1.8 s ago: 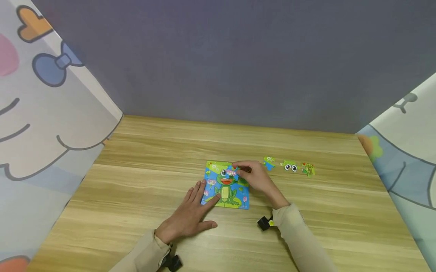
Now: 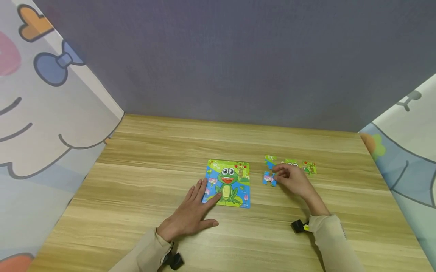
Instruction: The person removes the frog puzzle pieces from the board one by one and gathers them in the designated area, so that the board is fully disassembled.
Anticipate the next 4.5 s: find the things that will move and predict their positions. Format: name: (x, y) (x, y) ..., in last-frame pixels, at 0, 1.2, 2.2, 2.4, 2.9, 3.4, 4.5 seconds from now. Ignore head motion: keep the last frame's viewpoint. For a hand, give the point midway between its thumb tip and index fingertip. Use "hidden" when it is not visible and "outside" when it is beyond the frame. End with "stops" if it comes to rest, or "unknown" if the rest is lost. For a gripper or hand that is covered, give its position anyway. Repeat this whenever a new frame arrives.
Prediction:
frog red mouth puzzle piece: (228, 181) (228, 181) (228, 181) (228, 181) (228, 181) (228, 179) (243, 173)
right hand: (276, 177) (270, 173) (227, 180) (226, 182) (225, 182) (225, 181) (246, 167)

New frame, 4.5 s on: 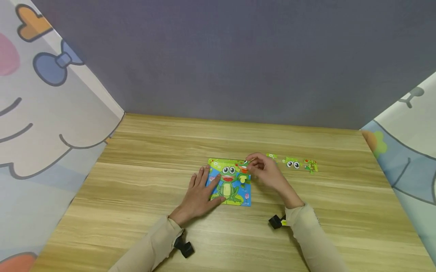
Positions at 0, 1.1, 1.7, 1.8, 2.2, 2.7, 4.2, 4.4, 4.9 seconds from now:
frog red mouth puzzle piece: (244, 172) (276, 171) (288, 174) (290, 175) (294, 179) (295, 180) hidden (295, 182) (295, 182)
right hand: (247, 165) (282, 166) (295, 169) (296, 170) (298, 173) (300, 175) (263, 173) (250, 175) (237, 181)

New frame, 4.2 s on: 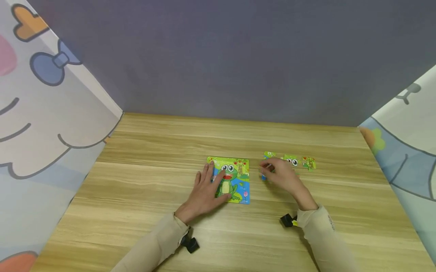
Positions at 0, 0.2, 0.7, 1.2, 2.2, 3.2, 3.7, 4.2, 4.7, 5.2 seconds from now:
green and blue pond puzzle piece: (242, 179) (242, 179) (242, 179) (240, 178) (241, 178) (256, 169) (270, 168) (282, 169) (296, 173) (309, 179)
right hand: (262, 170) (248, 173) (236, 179) (235, 183) (238, 178) (258, 167) (274, 166) (288, 168) (303, 171) (317, 176)

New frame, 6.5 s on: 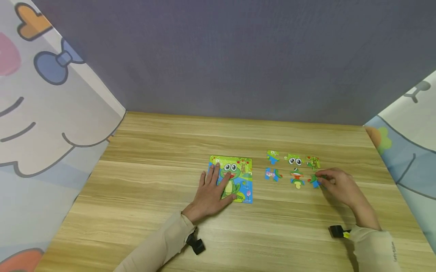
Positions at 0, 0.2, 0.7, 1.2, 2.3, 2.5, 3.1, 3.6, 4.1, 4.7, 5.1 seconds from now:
blue corner puzzle piece with lily pad: hidden hidden hidden (213, 190) (213, 190) (213, 190) (213, 188) (213, 187) (214, 187) (217, 178) (232, 174)
right hand: (321, 180) (323, 178) (309, 174) (259, 178) (215, 188) (214, 188) (215, 188) (215, 188) (215, 185) (219, 178) (235, 169)

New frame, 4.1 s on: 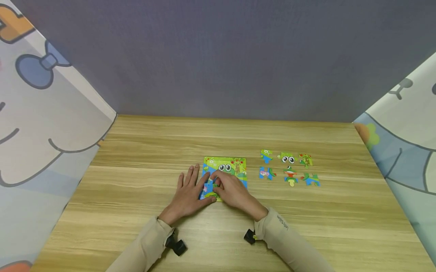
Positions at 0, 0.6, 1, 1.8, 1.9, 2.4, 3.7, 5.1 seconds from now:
blue corner puzzle piece with lily pad: (209, 188) (212, 180) (226, 175) (257, 176) (261, 177) (271, 184) (267, 193) (268, 192)
right hand: (210, 187) (213, 180) (229, 170) (262, 171) (267, 171) (277, 180) (273, 191) (229, 191)

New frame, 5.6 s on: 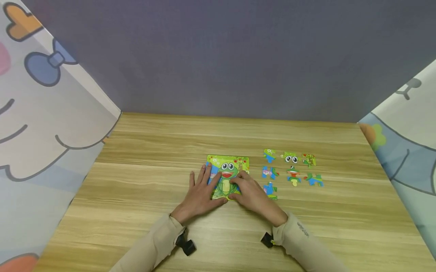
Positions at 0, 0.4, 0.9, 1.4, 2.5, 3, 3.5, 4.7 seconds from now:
frog belly and legs puzzle piece: (226, 191) (226, 191) (227, 190) (228, 189) (260, 183) (277, 186) (292, 191) (293, 194)
right hand: (228, 192) (229, 193) (229, 192) (231, 190) (270, 183) (286, 185) (302, 193) (305, 193)

